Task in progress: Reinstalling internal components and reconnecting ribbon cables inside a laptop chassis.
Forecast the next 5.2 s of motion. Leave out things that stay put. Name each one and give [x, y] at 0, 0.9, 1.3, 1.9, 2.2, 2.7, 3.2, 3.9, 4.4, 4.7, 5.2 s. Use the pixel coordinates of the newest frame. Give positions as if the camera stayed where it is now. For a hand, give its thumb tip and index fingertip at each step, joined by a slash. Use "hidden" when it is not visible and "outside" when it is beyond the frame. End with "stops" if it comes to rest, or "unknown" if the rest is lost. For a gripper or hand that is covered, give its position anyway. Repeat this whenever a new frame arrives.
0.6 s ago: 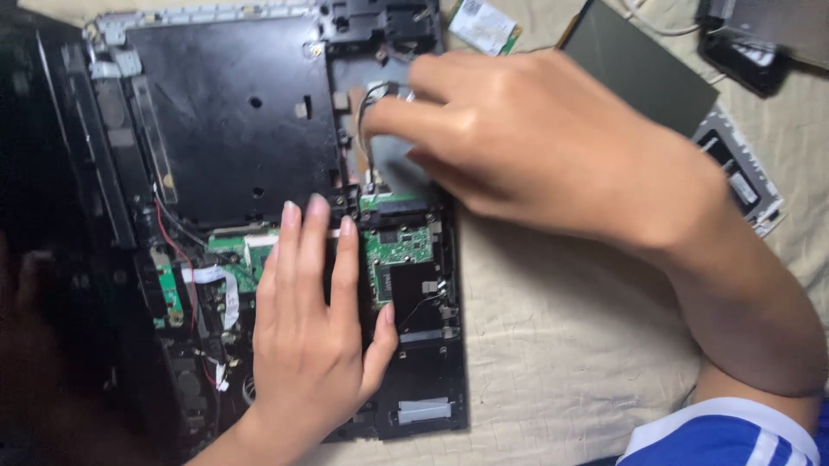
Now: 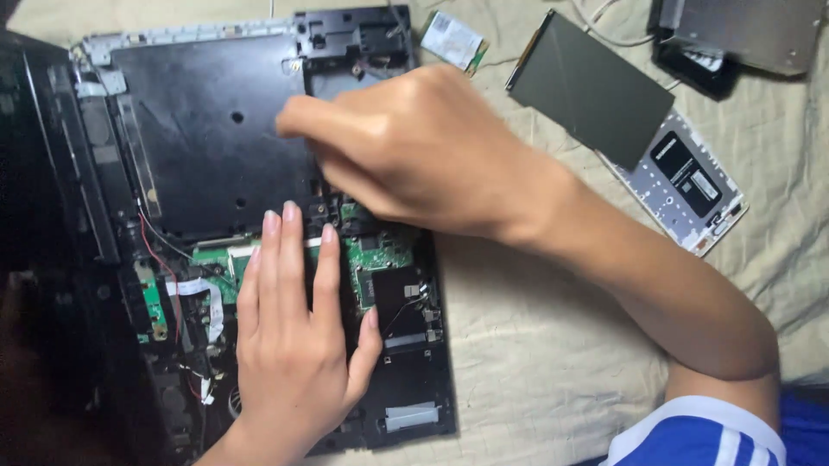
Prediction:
white pen-shaped screwdriver: hidden [369, 83] [366, 88] [371, 90] [368, 89] [379, 89] [374, 92] [373, 94] [352, 131] [373, 154] [351, 158]
right hand: [339, 137]/[314, 131] [345, 83]/[335, 54] [344, 89]/[334, 66] [349, 87]/[339, 74] [351, 88]/[339, 78] [359, 78]/[354, 79] [350, 83]/[352, 93] [351, 86]/[349, 95] [346, 113]/[343, 126] [316, 123]/[268, 121] [316, 126]/[282, 111]

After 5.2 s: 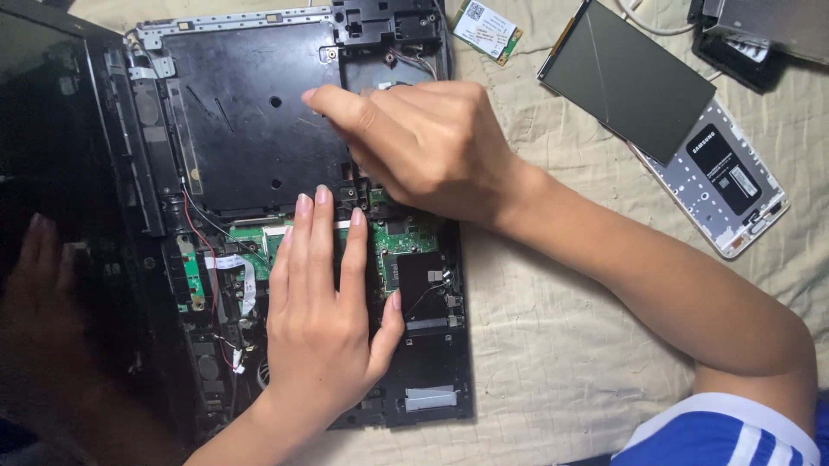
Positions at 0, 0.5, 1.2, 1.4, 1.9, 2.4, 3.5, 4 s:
white pen-shaped screwdriver: [381, 145] [360, 148] hidden hidden hidden [365, 124] hidden hidden
right hand: [348, 112]/[317, 97] [341, 109]/[326, 114] [352, 120]/[281, 98] [342, 106]/[333, 118] [349, 109]/[327, 117] [354, 113]/[293, 100] [351, 125]/[276, 79] [336, 105]/[327, 90]

